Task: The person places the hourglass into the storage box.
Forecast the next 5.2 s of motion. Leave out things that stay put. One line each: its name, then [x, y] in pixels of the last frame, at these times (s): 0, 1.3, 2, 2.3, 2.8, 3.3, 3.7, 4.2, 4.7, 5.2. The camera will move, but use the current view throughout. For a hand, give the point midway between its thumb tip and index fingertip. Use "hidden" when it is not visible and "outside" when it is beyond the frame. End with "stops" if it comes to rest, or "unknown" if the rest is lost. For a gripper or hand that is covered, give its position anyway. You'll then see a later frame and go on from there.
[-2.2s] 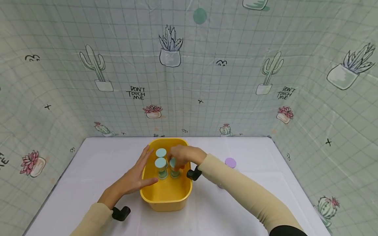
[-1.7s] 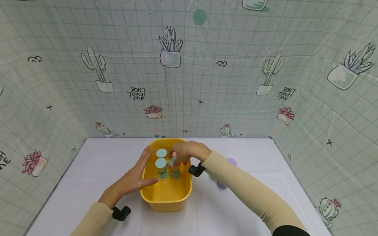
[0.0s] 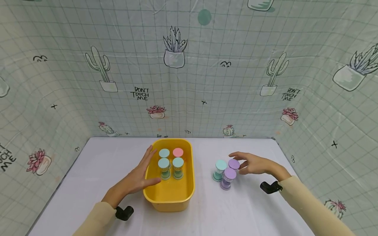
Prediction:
purple hourglass: [233, 167] [233, 151] [200, 143] [184, 149] [169, 167] [166, 175] [162, 180] stops
right hand: [234, 163] [233, 149] [200, 140] [182, 148] [168, 164] [165, 173] [162, 179] [162, 180] [161, 180] [162, 171]

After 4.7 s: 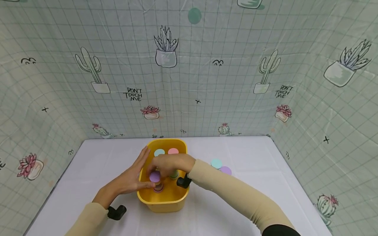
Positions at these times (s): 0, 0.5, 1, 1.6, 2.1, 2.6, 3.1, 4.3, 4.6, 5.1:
teal hourglass: [216, 165] [216, 165] [216, 165] [216, 165] [216, 165] [209, 171] [212, 171] [208, 169] [203, 161] [195, 151]
right hand: [156, 180] [157, 172] [190, 145] [214, 154] [213, 162] [212, 164] [212, 166] [209, 166] [206, 160] [201, 148]

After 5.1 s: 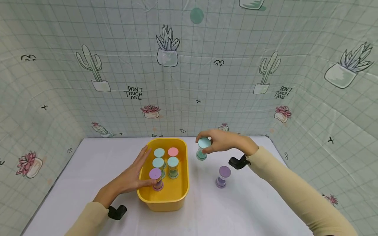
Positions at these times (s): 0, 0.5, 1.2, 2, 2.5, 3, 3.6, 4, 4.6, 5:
teal hourglass: [203, 149] [187, 145] [172, 165] [170, 175] stops
right hand: [201, 148] [185, 143] [169, 163] [168, 174] [168, 177] [169, 178] [169, 177] [170, 170] [190, 156] [212, 162]

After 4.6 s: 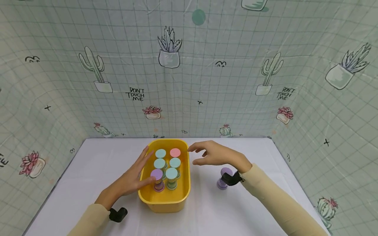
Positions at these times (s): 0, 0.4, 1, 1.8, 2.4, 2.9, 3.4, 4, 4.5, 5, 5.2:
purple hourglass: [224, 179] [224, 179] [225, 178] [224, 179] [221, 179] [217, 172] [206, 163] [186, 167] [172, 180] [166, 185] [165, 186]
right hand: [192, 157] [214, 163] [224, 174] [222, 174] [219, 172] [215, 166] [206, 155] [183, 160] [171, 175] [165, 183] [165, 186]

